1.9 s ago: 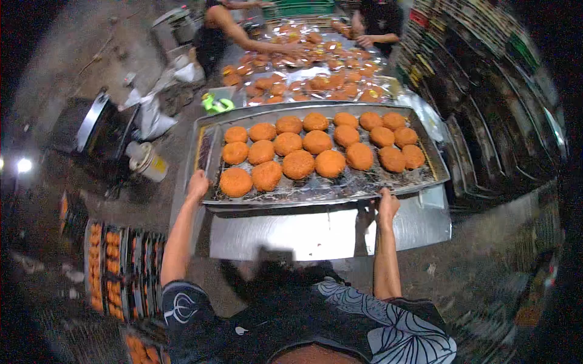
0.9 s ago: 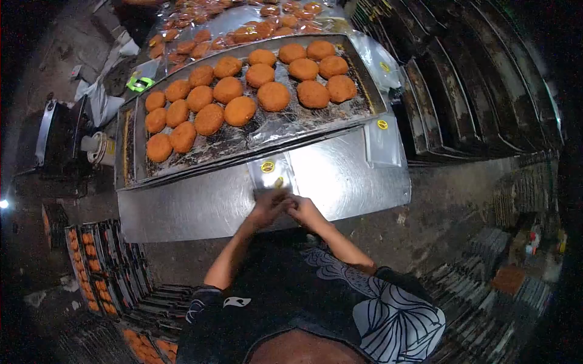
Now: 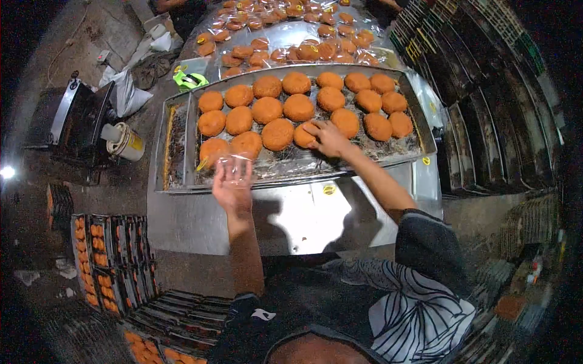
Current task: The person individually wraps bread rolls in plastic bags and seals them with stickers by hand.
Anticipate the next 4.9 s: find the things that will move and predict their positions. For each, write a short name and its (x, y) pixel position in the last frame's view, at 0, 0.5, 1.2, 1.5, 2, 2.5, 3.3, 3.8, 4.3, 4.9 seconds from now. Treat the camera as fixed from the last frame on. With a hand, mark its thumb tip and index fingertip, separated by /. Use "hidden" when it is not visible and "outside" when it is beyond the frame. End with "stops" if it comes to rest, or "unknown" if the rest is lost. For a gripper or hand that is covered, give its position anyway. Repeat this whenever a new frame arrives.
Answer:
round bread roll: (307, 136) (291, 170) hidden hidden hidden hidden hidden hidden hidden hidden
round bread roll: (344, 123) (344, 123) (344, 123) (344, 123) (343, 121) (317, 189) (355, 25) hidden hidden hidden
round bread roll: (278, 134) (278, 134) (278, 134) (278, 134) (278, 134) (278, 134) (278, 134) (278, 134) (278, 134) (263, 167)
clear plastic bag with yellow label: (225, 169) (284, 161) hidden hidden hidden hidden hidden hidden hidden hidden
clear plastic bag with yellow label: hidden hidden (337, 202) (337, 204) (262, 161) (291, 164) (368, 33) hidden hidden hidden
clear plastic bag with yellow label: hidden hidden hidden hidden hidden hidden hidden (363, 218) (256, 169) (234, 145)
left hand: (220, 168)/(221, 156) (290, 174)/(300, 158) (342, 220)/(343, 216) (351, 217)/(350, 213) (247, 161)/(252, 151) (290, 173)/(295, 157) (354, 231)/(354, 222) (359, 221)/(358, 219) (256, 173)/(267, 169) (241, 163)/(236, 145)
right hand: (310, 148)/(304, 130) (298, 189)/(332, 149) (339, 226)/(341, 222) (350, 224)/(345, 215) (332, 127)/(348, 112) (324, 216)/(343, 176) (359, 98)/(367, 84) (367, 224)/(371, 226) (291, 171)/(268, 172) (269, 183)/(283, 136)

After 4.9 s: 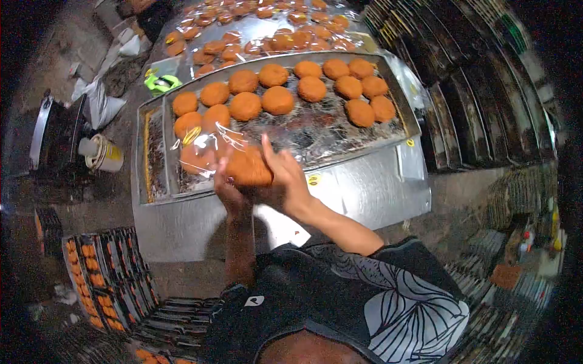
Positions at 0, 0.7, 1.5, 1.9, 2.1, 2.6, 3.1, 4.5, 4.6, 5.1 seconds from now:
round bread roll: (248, 167) (306, 15) hidden hidden hidden hidden hidden hidden hidden hidden
round bread roll: (278, 100) (278, 100) (278, 100) (278, 100) (278, 100) (275, 98) (273, 161) hidden hidden hidden
clear plastic bag with yellow label: (217, 150) (332, 17) hidden hidden hidden hidden hidden hidden hidden hidden
clear plastic bag with yellow label: hidden hidden (335, 192) (326, 184) (316, 175) (193, 161) (235, 160) hidden hidden hidden
clear plastic bag with yellow label: hidden hidden hidden hidden hidden hidden hidden (320, 196) (320, 196) (346, 206)
left hand: (227, 168)/(219, 149) (323, 216)/(325, 211) (343, 209)/(340, 209) (335, 194)/(334, 189) (337, 188)/(339, 182) (188, 162)/(192, 151) (263, 173)/(251, 151) (316, 207)/(319, 205) (318, 208)/(321, 206) (349, 212)/(346, 213)
right hand: (258, 185)/(268, 135) (328, 140)/(328, 124) (346, 209)/(352, 212) (342, 195)/(342, 193) (339, 173)/(331, 161) (268, 108)/(279, 93) (277, 179)/(309, 139) (335, 234)/(332, 225) (336, 237)/(332, 228) (353, 213)/(352, 209)

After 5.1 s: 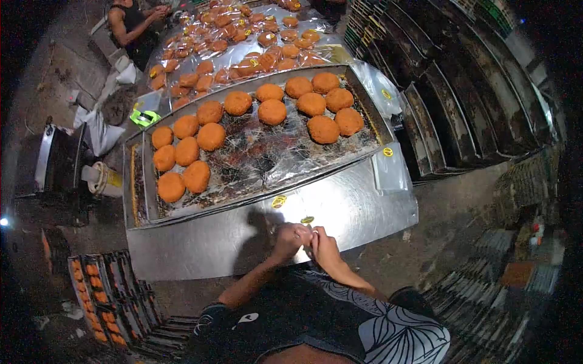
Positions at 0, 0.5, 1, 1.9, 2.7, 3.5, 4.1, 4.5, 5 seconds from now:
round bread roll: (272, 112) (272, 112) (220, 199) hidden hidden hidden hidden hidden hidden
round bread roll: (325, 82) (325, 82) (325, 82) (325, 82) (325, 82) (305, 106) (224, 178) (257, 90) hidden
clear plastic bag with yellow label: (305, 227) (184, 191) (188, 185) hidden hidden hidden hidden hidden hidden
clear plastic bag with yellow label: hidden hidden hidden (280, 220) (263, 164) (213, 182) (204, 171) (246, 89) hidden
left hand: (307, 234)/(306, 235) (183, 192)/(187, 183) (186, 197)/(192, 180) (279, 227)/(281, 225) (273, 180)/(272, 166) (206, 187)/(205, 172) (207, 189)/(217, 166) (285, 244)/(281, 232) (294, 227)/(292, 227)
right hand: (312, 235)/(313, 231) (244, 144)/(258, 126) (220, 222)/(214, 187) (278, 239)/(277, 231) (296, 172)/(276, 171) (307, 110)/(306, 98) (231, 200)/(235, 161) (219, 119)/(223, 105) (296, 236)/(298, 234)

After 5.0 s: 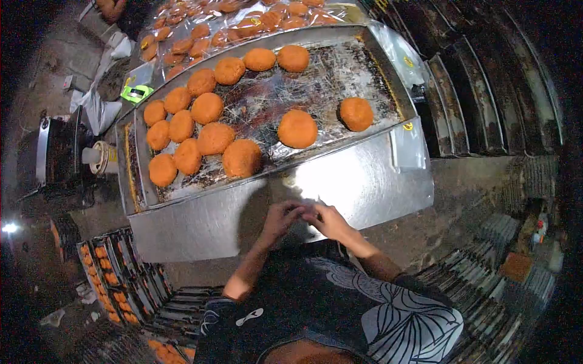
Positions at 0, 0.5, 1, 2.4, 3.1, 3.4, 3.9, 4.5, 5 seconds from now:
round bread roll: (297, 129) (297, 129) (223, 172) (279, 179) (236, 176) outside hidden hidden hidden
round bread roll: (356, 114) (356, 114) (356, 114) (356, 114) (356, 114) (356, 114) (356, 114) (350, 109) (239, 195)
clear plastic bag with yellow label: (299, 196) (238, 173) (168, 189) (176, 174) (231, 182) outside hidden hidden hidden
clear plastic bag with yellow label: hidden hidden hidden hidden hidden (297, 197) (313, 211) (200, 184) (209, 184)
left hand: (304, 211)/(301, 210) (248, 194)/(250, 182) (179, 196)/(170, 180) (179, 177)/(184, 175) (263, 209)/(275, 194) (312, 219)/(312, 212) (325, 213)/(324, 209) (194, 182)/(195, 165) (205, 196)/(218, 169)
right hand: (305, 219)/(308, 217) (281, 177)/(259, 172) (227, 197)/(214, 174) (287, 215)/(291, 180) (272, 195)/(276, 180) (259, 127)/(260, 95) (330, 221)/(329, 211) (346, 124)/(348, 102) (236, 219)/(244, 183)

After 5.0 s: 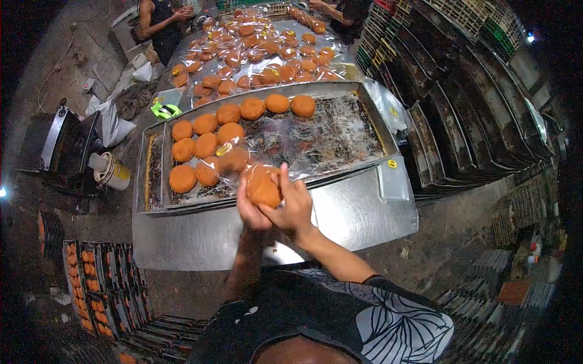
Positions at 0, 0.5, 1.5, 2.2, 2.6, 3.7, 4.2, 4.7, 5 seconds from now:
round bread roll: (263, 186) (319, 117) hidden hidden hidden hidden hidden hidden hidden
round bread roll: (234, 159) (234, 159) (234, 159) (228, 156) (199, 201) (278, 195) hidden hidden hidden
clear plastic bag with yellow label: (246, 168) (317, 117) hidden hidden hidden hidden hidden hidden hidden
clear plastic bag with yellow label: hidden (296, 213) (292, 213) (147, 211) (169, 179) (280, 201) hidden hidden hidden
clear plastic bag with yellow label: hidden hidden hidden hidden hidden hidden (299, 215) (284, 171) (185, 202)
left hand: (239, 179)/(251, 163) (301, 231)/(300, 228) (298, 227)/(298, 222) (139, 213)/(147, 201) (179, 199)/(185, 178) (298, 237)/(295, 235) (309, 231)/(309, 232) (281, 215)/(281, 208) (182, 202)/(188, 196)
right hand: (260, 200)/(278, 162) (285, 103)/(287, 100) (303, 227)/(303, 224) (229, 167)/(223, 147) (203, 210)/(200, 182) (278, 173)/(279, 162) (309, 244)/(307, 241) (305, 186)/(288, 182) (258, 171)/(237, 163)

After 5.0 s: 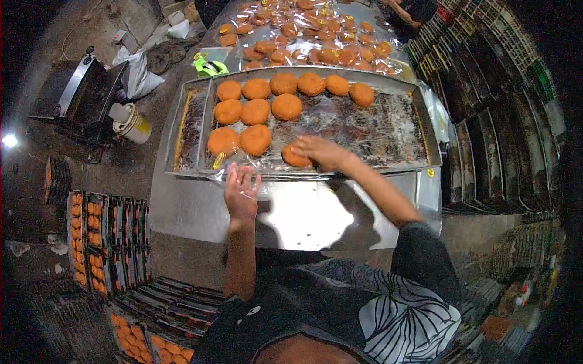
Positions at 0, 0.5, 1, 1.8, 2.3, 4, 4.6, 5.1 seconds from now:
round bread roll: (297, 154) (271, 173) (365, 53) hidden hidden hidden hidden hidden
clear plastic bag with yellow label: (233, 170) (246, 154) (370, 55) hidden hidden hidden hidden hidden
clear plastic bag with yellow label: hidden hidden (336, 205) (329, 152) (162, 166) hidden hidden hidden
clear plastic bag with yellow label: hidden hidden hidden hidden hidden (337, 195) (335, 200) (243, 154)
left hand: (231, 171)/(235, 163) (247, 169)/(247, 151) (336, 224)/(336, 216) (342, 190)/(339, 182) (160, 167)/(160, 164) (337, 212)/(339, 212) (349, 213)/(347, 210) (244, 157)/(250, 150)
right hand: (315, 151)/(297, 138) (283, 172)/(312, 140) (338, 110)/(339, 97) (358, 159)/(343, 152) (219, 96)/(226, 77) (342, 244)/(339, 239) (351, 214)/(350, 212) (274, 174)/(260, 165)

